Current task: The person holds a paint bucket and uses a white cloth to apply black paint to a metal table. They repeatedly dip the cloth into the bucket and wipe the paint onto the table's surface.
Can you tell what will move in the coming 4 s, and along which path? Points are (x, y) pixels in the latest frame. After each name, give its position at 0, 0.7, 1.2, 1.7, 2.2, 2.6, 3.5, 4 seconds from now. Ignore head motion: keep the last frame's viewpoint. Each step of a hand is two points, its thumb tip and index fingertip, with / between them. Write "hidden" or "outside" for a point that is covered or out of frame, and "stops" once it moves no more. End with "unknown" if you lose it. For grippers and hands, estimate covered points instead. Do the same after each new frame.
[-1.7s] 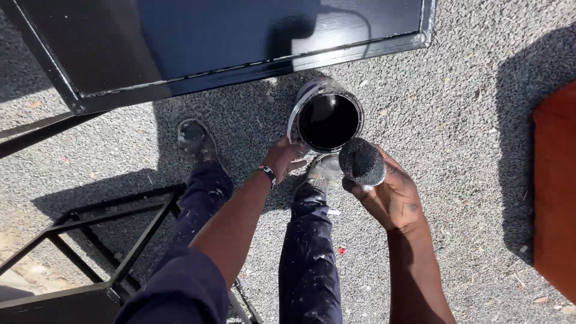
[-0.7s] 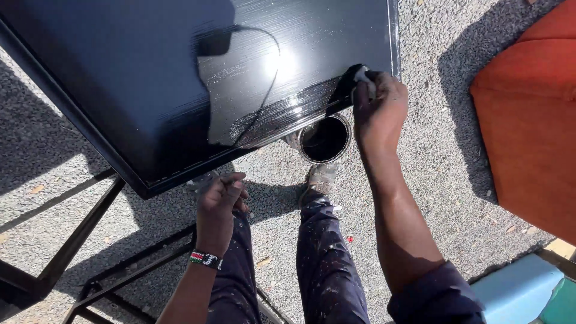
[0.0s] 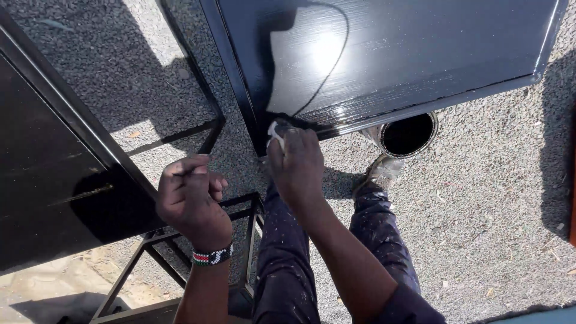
white paint-stained cloth pad: (277, 132) (573, 52) (319, 106) (324, 92) (550, 45) (200, 109) (382, 128) (373, 133)
left hand: (203, 166)/(207, 158) (311, 128)/(316, 122) (194, 114)/(198, 108) (222, 118)/(229, 115) (310, 112)/(316, 108) (189, 92)/(196, 91) (391, 169)/(387, 158) (378, 170)/(373, 161)
right hand: (276, 138)/(278, 136) outside (318, 111)/(325, 115) (318, 104)/(323, 101) (521, 36)/(524, 37) (201, 118)/(202, 104) (383, 131)/(383, 131) (386, 135)/(384, 138)

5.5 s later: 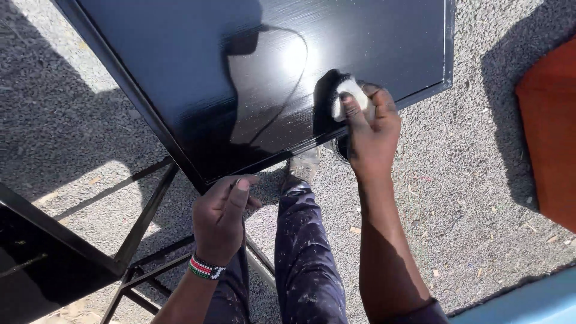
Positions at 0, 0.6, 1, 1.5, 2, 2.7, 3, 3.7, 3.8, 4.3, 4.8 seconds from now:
white paint-stained cloth pad: (349, 99) (360, 85) (362, 82) (254, 113) (400, 55) (387, 47) (418, 31) (287, 167) (330, 170) (343, 134) (339, 134)
left hand: (240, 181)/(257, 177) (182, 164)/(201, 163) (119, 158)/(143, 162) (100, 164)/(131, 168) (123, 151)/(156, 153) (135, 152)/(168, 154) (112, 149)/(148, 152) (232, 193)/(250, 196) (296, 197)/(304, 200) (357, 187)/(347, 169) (344, 184)/(335, 170)
right hand: (353, 97)/(356, 90) (363, 89)/(368, 89) (360, 82)/(358, 82) (249, 128)/(260, 112) (400, 55)/(395, 63) (388, 49)/(390, 49) (407, 31)/(405, 28) (301, 163)/(297, 169) (345, 167)/(340, 178) (341, 137)/(344, 134) (345, 140)/(345, 140)

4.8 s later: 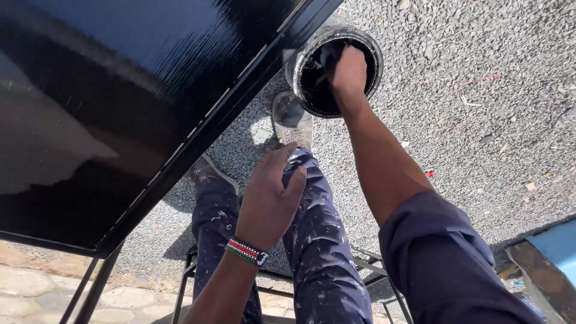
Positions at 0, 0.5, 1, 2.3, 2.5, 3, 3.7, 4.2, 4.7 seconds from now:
white paint-stained cloth pad: (329, 61) (318, 81) (323, 90) (312, 89) (321, 96) (320, 83) (331, 59) (316, 85) (329, 89)
left hand: (302, 169)/(295, 143) (297, 168)/(294, 145) (289, 169)/(289, 148) (287, 167)/(286, 148) (290, 167)/(289, 149) (290, 167)/(289, 149) (294, 169)/(291, 152) (295, 163)/(291, 146) (286, 174)/(286, 155)
right hand: (340, 67)/(342, 65) (324, 80)/(327, 81) (333, 91)/(330, 86) (321, 85)/(319, 87) (328, 86)/(333, 93) (332, 79)/(330, 81) (347, 59)/(345, 61) (331, 76)/(328, 77) (335, 81)/(333, 80)

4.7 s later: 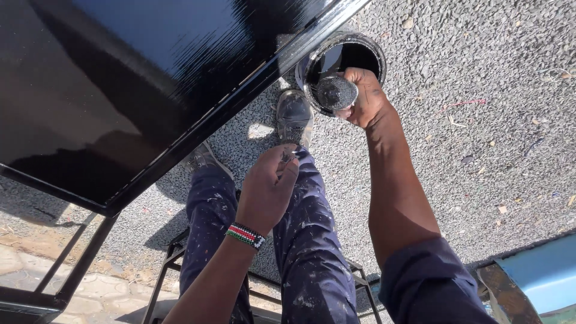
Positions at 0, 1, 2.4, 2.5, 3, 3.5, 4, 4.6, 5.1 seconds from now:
white paint-stained cloth pad: (336, 93) outside outside outside outside outside outside (335, 76) (326, 79)
left hand: (292, 161)/(293, 146) outside outside outside outside outside outside (309, 152)/(307, 127) (308, 140)/(302, 120)
right hand: (342, 86)/(340, 85) outside outside outside outside outside outside/(23, 163) (331, 76)/(336, 78) (335, 74)/(336, 80)

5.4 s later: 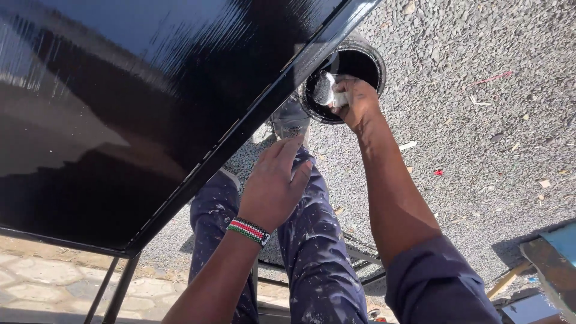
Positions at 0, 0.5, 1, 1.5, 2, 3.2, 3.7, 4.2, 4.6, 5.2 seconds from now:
white paint-stained cloth pad: (326, 90) (322, 87) (349, 141) outside (20, 62) hidden outside outside outside (331, 98)
left hand: (307, 163)/(300, 139) (311, 168)/(305, 145) (186, 250)/(220, 211) outside outside outside outside outside outside (283, 216)/(293, 186)
right hand: (333, 88)/(332, 87) (327, 78)/(330, 83) (361, 131)/(331, 111) outside (41, 87)/(52, 77) unknown

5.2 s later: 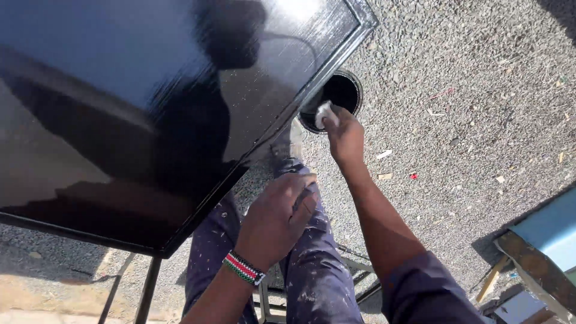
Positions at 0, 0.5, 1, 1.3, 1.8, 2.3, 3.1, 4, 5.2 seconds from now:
white paint-stained cloth pad: (326, 115) (322, 95) (317, 109) (323, 114) (372, 118) outside outside outside outside
left hand: (314, 194)/(314, 176) (310, 159)/(304, 146) (306, 157)/(299, 144) (305, 165)/(300, 152) (287, 194)/(302, 173) outside outside outside outside
right hand: (326, 117)/(331, 107) (321, 100)/(328, 98) (324, 108)/(324, 107) (324, 102)/(328, 114) (370, 118)/(355, 115) outside outside outside outside

